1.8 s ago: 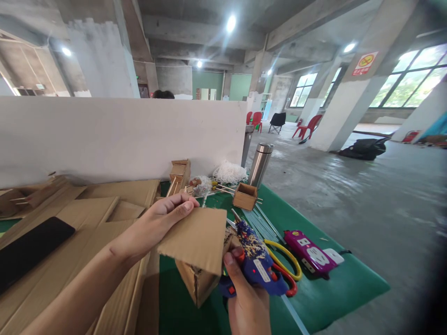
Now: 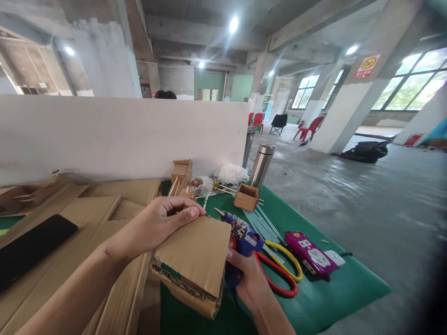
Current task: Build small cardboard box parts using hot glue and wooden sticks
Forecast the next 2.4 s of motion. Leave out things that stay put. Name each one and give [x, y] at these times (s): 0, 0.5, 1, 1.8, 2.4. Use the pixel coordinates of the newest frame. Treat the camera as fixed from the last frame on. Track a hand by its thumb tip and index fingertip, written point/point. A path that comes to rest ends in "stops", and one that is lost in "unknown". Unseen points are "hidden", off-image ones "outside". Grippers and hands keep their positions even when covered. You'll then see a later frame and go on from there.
square cardboard panel: [196, 253] [198, 255] [196, 252] [202, 243] [201, 243]
partly built cardboard box: [191, 288] [193, 289] [192, 284] [202, 276] [205, 276]
blue hot glue gun: [243, 235] [245, 236] [247, 237] [252, 239] [252, 251]
left hand: [202, 209]/[205, 220] [202, 211]/[205, 223] [203, 217]/[202, 220] [200, 218]/[208, 212] [196, 218]/[211, 215]
right hand: [222, 252]/[227, 247] [225, 249]/[228, 246] [226, 249]/[230, 246] [229, 244]/[233, 243] [228, 251]/[229, 249]

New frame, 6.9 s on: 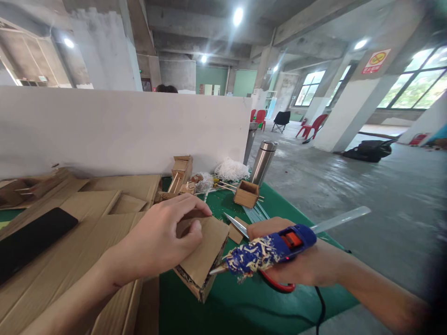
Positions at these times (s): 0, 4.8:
left hand: [194, 222]/[209, 219] [195, 221]/[202, 229]

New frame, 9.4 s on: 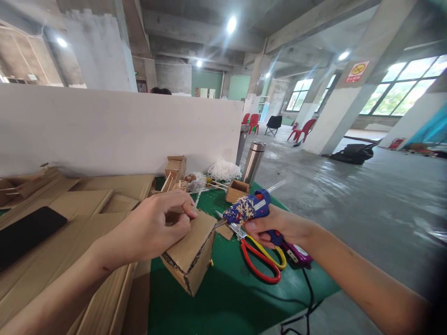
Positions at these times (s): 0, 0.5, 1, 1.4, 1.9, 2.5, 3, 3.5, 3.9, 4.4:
blue hot glue gun: [251, 208] [256, 197] [272, 225] [262, 255] [268, 258] [270, 262] [268, 264] [267, 264] [264, 263] [260, 263]
left hand: [181, 218]/[189, 222] [182, 218]/[190, 222] [182, 218]/[190, 221] [185, 216]/[189, 222] [189, 213]/[190, 222] [190, 213]/[191, 221] [189, 213]/[189, 221] [191, 214]/[190, 221] [189, 213]/[190, 222] [187, 215]/[190, 223]
right hand: [245, 227]/[255, 234] [243, 208]/[253, 220] [257, 231]/[260, 249] [251, 259]/[248, 275] [248, 261]/[245, 278] [245, 262]/[236, 261] [243, 260]/[233, 257] [244, 263]/[235, 258] [243, 260]/[236, 254] [239, 265]/[231, 246]

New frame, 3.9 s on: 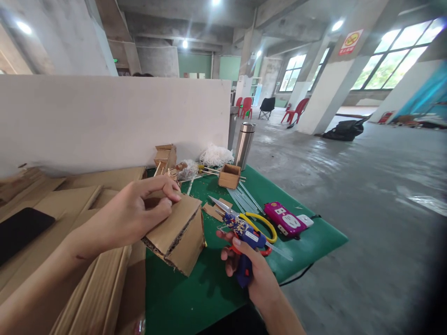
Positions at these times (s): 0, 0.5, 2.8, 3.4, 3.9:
partly built cardboard box: [180, 248] [179, 249] [175, 253] stops
blue hot glue gun: [246, 236] [242, 237] [273, 181] [268, 178] [268, 178]
left hand: [171, 198]/[173, 206] [169, 200]/[174, 208] [166, 205]/[174, 208] stops
right hand: [231, 239]/[226, 233] [228, 243]/[221, 227] [278, 182]/[280, 182] [222, 210]/[232, 222] [213, 219]/[226, 230]

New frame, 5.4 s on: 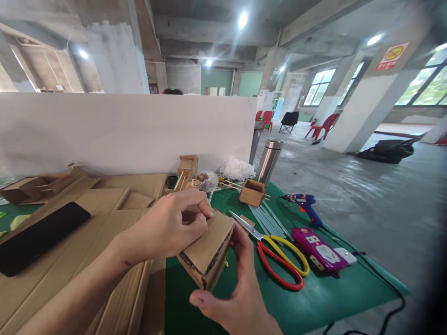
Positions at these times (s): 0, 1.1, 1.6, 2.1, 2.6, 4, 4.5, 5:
partly built cardboard box: [205, 266] [207, 262] [206, 262] [206, 263] [207, 266] [209, 261] [210, 257] [212, 256]
small flat cardboard scrap: [240, 230] [240, 230] [240, 230] [240, 230] [240, 230] [240, 230] [229, 220] [228, 221]
right hand: [194, 296]/[229, 222] [187, 280]/[222, 225] [188, 278]/[220, 226] [188, 281]/[219, 226] [245, 230]/[233, 220] [242, 188]/[240, 190] [227, 221]/[227, 220] [225, 216]/[225, 216]

